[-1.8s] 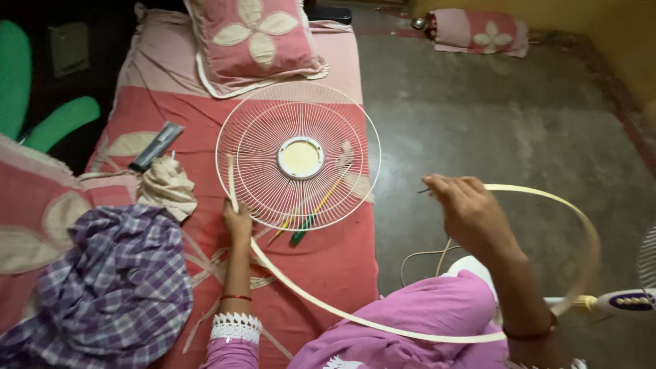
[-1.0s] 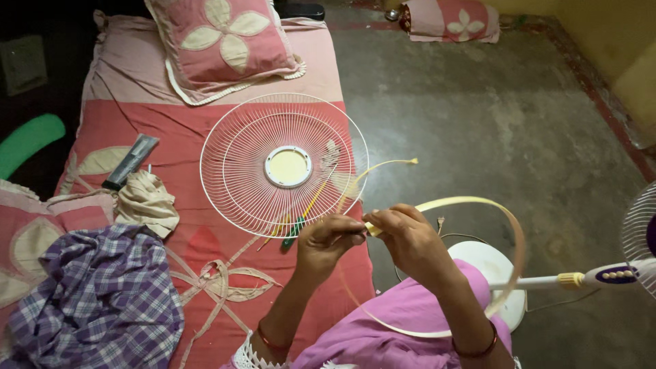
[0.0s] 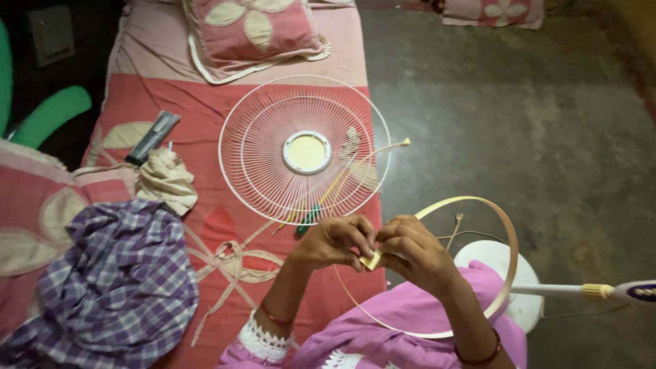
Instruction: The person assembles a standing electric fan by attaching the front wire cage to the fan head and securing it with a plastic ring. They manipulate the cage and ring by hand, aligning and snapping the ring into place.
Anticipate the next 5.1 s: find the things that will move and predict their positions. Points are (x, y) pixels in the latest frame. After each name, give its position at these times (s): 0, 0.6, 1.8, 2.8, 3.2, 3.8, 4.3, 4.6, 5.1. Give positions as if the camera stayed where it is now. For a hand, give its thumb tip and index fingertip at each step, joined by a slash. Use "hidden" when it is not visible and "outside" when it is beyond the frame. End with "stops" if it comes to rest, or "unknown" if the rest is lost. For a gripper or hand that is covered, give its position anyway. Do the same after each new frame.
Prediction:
pale yellow plastic ring: (446, 334) (444, 333) (449, 338) (375, 308) (366, 307) (354, 309) (344, 309) (353, 305) (348, 260)
left hand: (360, 267)/(368, 254) (328, 203)/(329, 194) (342, 170)/(334, 166) (236, 166)/(225, 166) (240, 174)/(236, 176) (233, 177)/(231, 181) (243, 206)/(244, 209) (214, 192)/(226, 202) (191, 194)/(209, 201)
right hand: (374, 262)/(386, 247) (378, 254)/(388, 241) (397, 233)/(398, 219) (447, 118)/(447, 96) (456, 141)/(456, 130) (440, 182)/(441, 164) (433, 212)/(429, 197) (428, 196)/(427, 180) (427, 212)/(435, 193)

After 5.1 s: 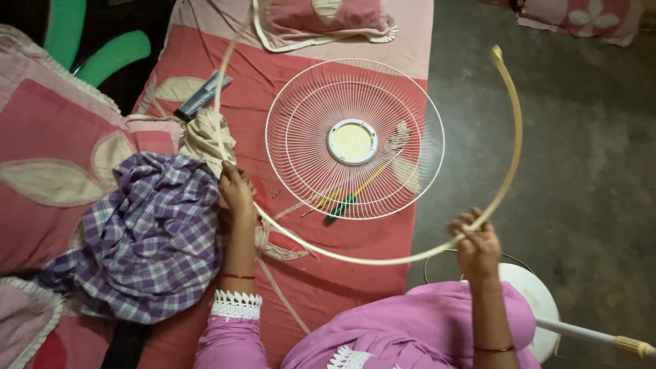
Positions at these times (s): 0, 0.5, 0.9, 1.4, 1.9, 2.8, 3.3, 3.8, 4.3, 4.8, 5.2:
white wire fan cage: (353, 140) (353, 140) (353, 140) (353, 140) (350, 155) (350, 155) (351, 156) (351, 156) (352, 155) (351, 154) (353, 163)
pale yellow plastic ring: (369, 261) (347, 229) (341, 225) (351, 237) (352, 238) (345, 241) (348, 242) (347, 242) (347, 239) (343, 237) (346, 256)
left hand: (226, 163)/(241, 172) (245, 155)/(254, 156) (255, 144)/(262, 143) (270, 156)/(266, 148) (267, 156)/(259, 149) (268, 162)/(260, 150) (269, 162)/(261, 152) (268, 164)/(261, 151) (267, 153)/(258, 142) (267, 143)/(265, 133) (267, 159)/(263, 145)
right hand: (462, 230)/(476, 211) (439, 200)/(448, 189) (425, 186)/(431, 175) (429, 194)/(433, 180) (438, 192)/(440, 184) (435, 190)/(439, 182) (436, 189)/(437, 183) (436, 190)/(438, 182) (434, 189)/(438, 179) (432, 188)/(435, 178) (443, 200)/(446, 189)

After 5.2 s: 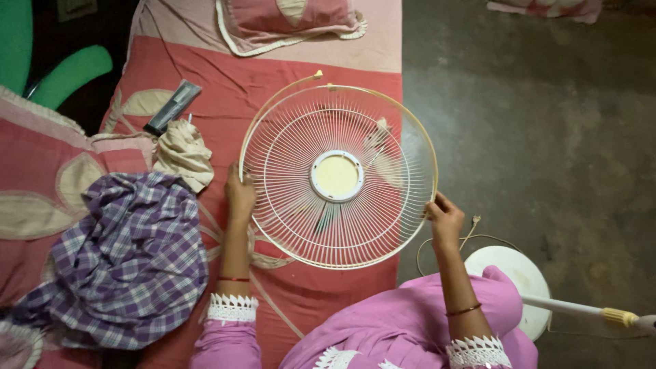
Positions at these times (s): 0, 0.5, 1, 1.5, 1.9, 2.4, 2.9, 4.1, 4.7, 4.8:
white wire fan cage: (337, 176) (339, 174) (336, 175) (337, 178) (337, 179) (337, 179) (336, 175) (363, 186) (377, 211) (381, 217)
pale yellow plastic ring: (338, 269) (353, 265) (332, 266) (322, 264) (324, 266) (324, 264) (321, 258) (343, 272) (365, 292) (369, 297)
left hand: (249, 176)/(244, 163) (254, 177)/(245, 168) (250, 178)/(244, 178) (249, 169)/(242, 171) (248, 169)/(243, 170) (250, 168)/(248, 159) (256, 140)/(253, 140) (243, 185)/(241, 176) (248, 208)/(244, 197) (255, 209)/(250, 196)
right hand: (431, 203)/(433, 192) (425, 199)/(429, 187) (428, 200)/(435, 189) (421, 198)/(430, 186) (421, 200)/(430, 186) (422, 202)/(430, 188) (417, 204)/(427, 189) (490, 203)/(489, 197) (521, 199)/(520, 193) (525, 203)/(525, 198)

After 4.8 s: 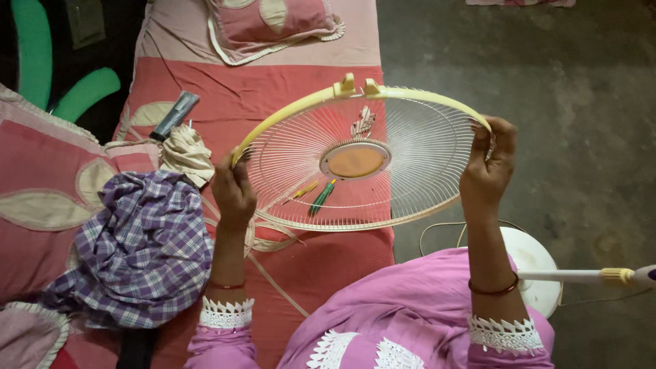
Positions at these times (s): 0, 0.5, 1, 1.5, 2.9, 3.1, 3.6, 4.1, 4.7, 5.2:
white wire fan cage: (356, 159) (370, 167) (382, 169) (358, 172) (255, 186) (245, 189) (211, 197) (210, 215) (255, 179) (312, 204)
pale yellow plastic ring: (348, 229) (367, 235) (395, 228) (359, 232) (286, 158) (256, 169) (210, 218) (211, 250) (261, 164) (330, 171)
small metal screw: hidden hidden hidden hidden hidden hidden hidden hidden (384, 117) (361, 168)
left hand: (243, 161)/(237, 148) (356, 117)/(359, 93) (410, 131)/(387, 106) (354, 139)/(344, 109) (223, 181)/(209, 156) (180, 191)/(169, 162) (17, 234)/(29, 207) (12, 243)/(30, 220) (148, 181)/(144, 157) (321, 181)/(312, 153)
right hand: (479, 127)/(479, 122) (490, 145)/(491, 138) (486, 157)/(488, 141) (473, 150)/(470, 133) (376, 144)/(372, 132) (357, 176)/(352, 144) (301, 155)/(293, 147) (271, 206)/(259, 198) (391, 122)/(386, 113) (379, 180)/(381, 171)

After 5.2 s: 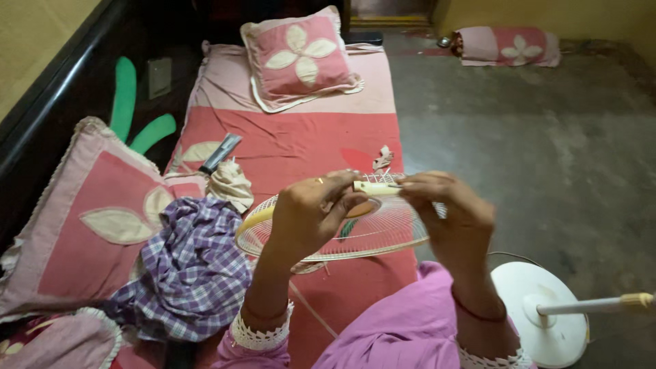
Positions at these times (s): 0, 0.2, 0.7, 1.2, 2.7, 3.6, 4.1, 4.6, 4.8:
white wire fan cage: (354, 216) (363, 227) (360, 222) (370, 223) (350, 226) (350, 206) (356, 205) (363, 205) (363, 206)
pale yellow plastic ring: (369, 189) (371, 197) (366, 194) (362, 212) (345, 209) (359, 169) (361, 164) (376, 173) (379, 168)
small metal screw: (394, 187) (382, 196) (376, 194) (365, 214) hidden hidden hidden hidden hidden
left hand: (362, 197)/(354, 175) (376, 207)/(367, 185) (374, 206)/(366, 185) (354, 220)/(356, 194) (333, 218)/(353, 187) (355, 176)/(364, 150) (355, 178)/(356, 145) (363, 184)/(366, 155) (374, 188)/(370, 147)
right hand: (409, 197)/(411, 188) (394, 198)/(390, 195) (386, 199)/(382, 183) (375, 223)/(381, 212) (356, 219)/(363, 208) (360, 188)/(366, 167) (380, 177)/(379, 161) (392, 176)/(390, 172) (395, 173)/(394, 169)

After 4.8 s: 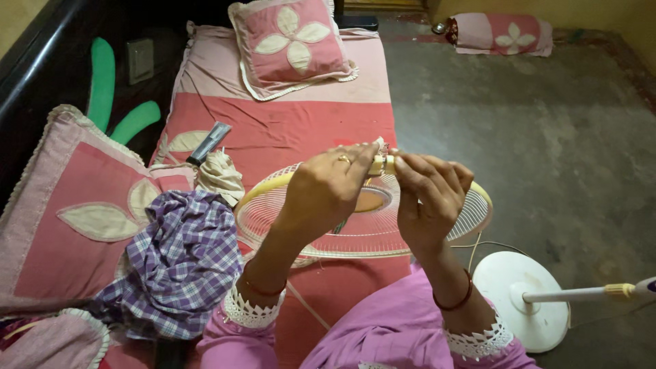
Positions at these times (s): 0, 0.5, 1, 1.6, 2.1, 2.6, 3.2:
white wire fan cage: (365, 204) (355, 216) (345, 200) (333, 187) (305, 186) (311, 181) (279, 147)
pale yellow plastic ring: (381, 164) (381, 160) (360, 160) (357, 142) (319, 164) (320, 152) (297, 63)
green-handled screwdriver with yellow shaft: (342, 221) (342, 221) (342, 221) (342, 221) (342, 221) (385, 183) (409, 234)
left hand: (376, 185)/(373, 142) (362, 180)/(372, 145) (365, 168)/(363, 140) (342, 150)/(333, 137) (263, 175)/(247, 169) (294, 157)/(286, 150) (224, 83)/(206, 76)
right hand: (398, 169)/(398, 166) (389, 164)/(390, 159) (376, 165)/(380, 147) (456, 149)/(498, 124) (369, 206)/(369, 196) (385, 214)/(391, 204) (415, 254)/(408, 243)

